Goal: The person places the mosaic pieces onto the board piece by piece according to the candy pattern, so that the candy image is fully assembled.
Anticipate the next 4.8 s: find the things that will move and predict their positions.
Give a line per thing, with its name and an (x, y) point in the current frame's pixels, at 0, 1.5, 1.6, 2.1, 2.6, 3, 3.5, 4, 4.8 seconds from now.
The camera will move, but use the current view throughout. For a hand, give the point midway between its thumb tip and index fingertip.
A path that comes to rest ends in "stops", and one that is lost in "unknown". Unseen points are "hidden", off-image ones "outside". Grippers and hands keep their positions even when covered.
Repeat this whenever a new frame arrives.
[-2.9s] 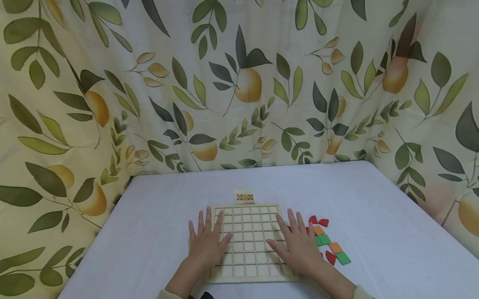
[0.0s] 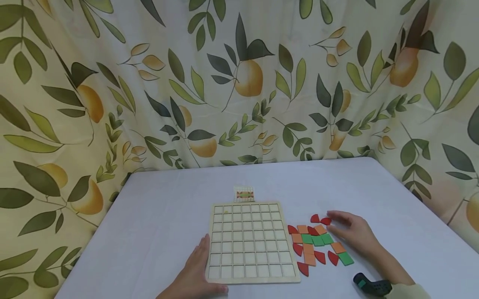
red quarter-circle tile: (326, 221) (323, 218) (319, 218) (301, 215) (285, 217) (280, 220) (279, 223) stops
right hand: (334, 218) (330, 216) (327, 216) (310, 213) (294, 214) (289, 218) (287, 221) stops

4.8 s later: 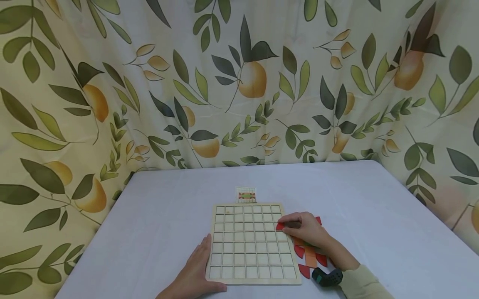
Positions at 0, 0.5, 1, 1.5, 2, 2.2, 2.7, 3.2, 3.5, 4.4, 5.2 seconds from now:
orange square tile: (304, 231) (304, 231) (304, 231) (304, 231) (304, 231) (303, 229) (303, 228) (303, 228) (303, 228) (290, 232) (285, 235)
right hand: (288, 225) (288, 225) (295, 223) (308, 228) (309, 227) (308, 226) (307, 225) (308, 225) (307, 225) (296, 231) (291, 234)

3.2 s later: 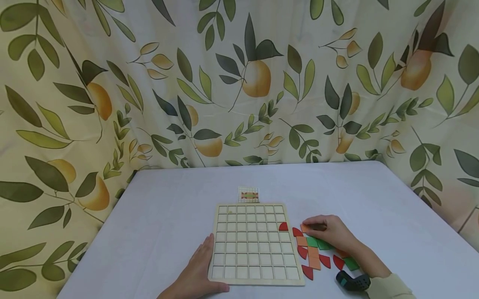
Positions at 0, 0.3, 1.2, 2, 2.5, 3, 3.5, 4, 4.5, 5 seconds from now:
orange square tile: (306, 228) (306, 228) (293, 232) (288, 236) stops
right hand: (311, 226) (310, 226) (299, 231) (294, 235) (292, 235) (291, 234) (292, 235) (293, 233) (311, 224) (321, 219)

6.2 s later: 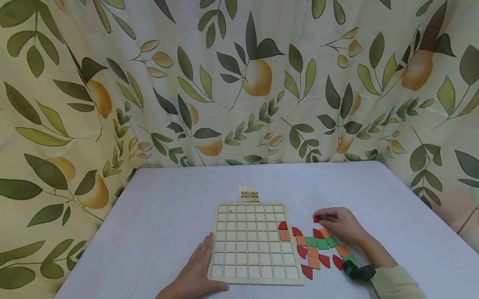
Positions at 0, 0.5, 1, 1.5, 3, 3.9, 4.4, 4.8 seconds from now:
red quarter-circle tile: (317, 218) (317, 217) (316, 218) (311, 220) (289, 244) stops
right hand: (323, 218) (322, 218) (323, 219) (317, 221) (296, 245) (294, 246) (295, 246) (299, 241)

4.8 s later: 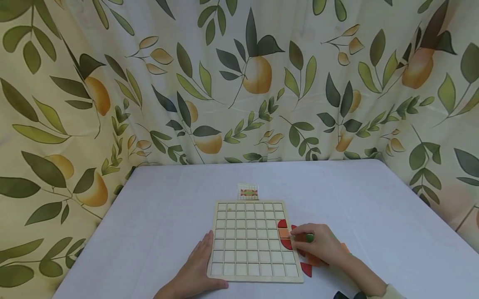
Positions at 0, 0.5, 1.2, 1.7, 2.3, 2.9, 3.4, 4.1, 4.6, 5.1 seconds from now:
red quarter-circle tile: (294, 227) (294, 227) (295, 228) (295, 227) (295, 224) (295, 223) (294, 220) (277, 218) (272, 220) (271, 222)
right hand: (298, 239) (307, 232) (300, 228) (299, 227) (299, 225) (299, 224) (298, 221) (282, 218) (275, 219) (275, 220)

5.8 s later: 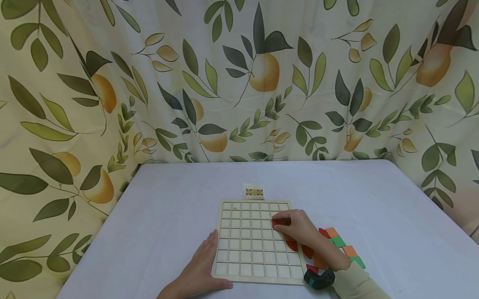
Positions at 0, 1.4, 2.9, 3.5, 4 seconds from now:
green square tile: hidden hidden (317, 242) (317, 240) (313, 233)
right hand: (280, 222) (280, 222) (321, 234) (321, 238) (318, 232)

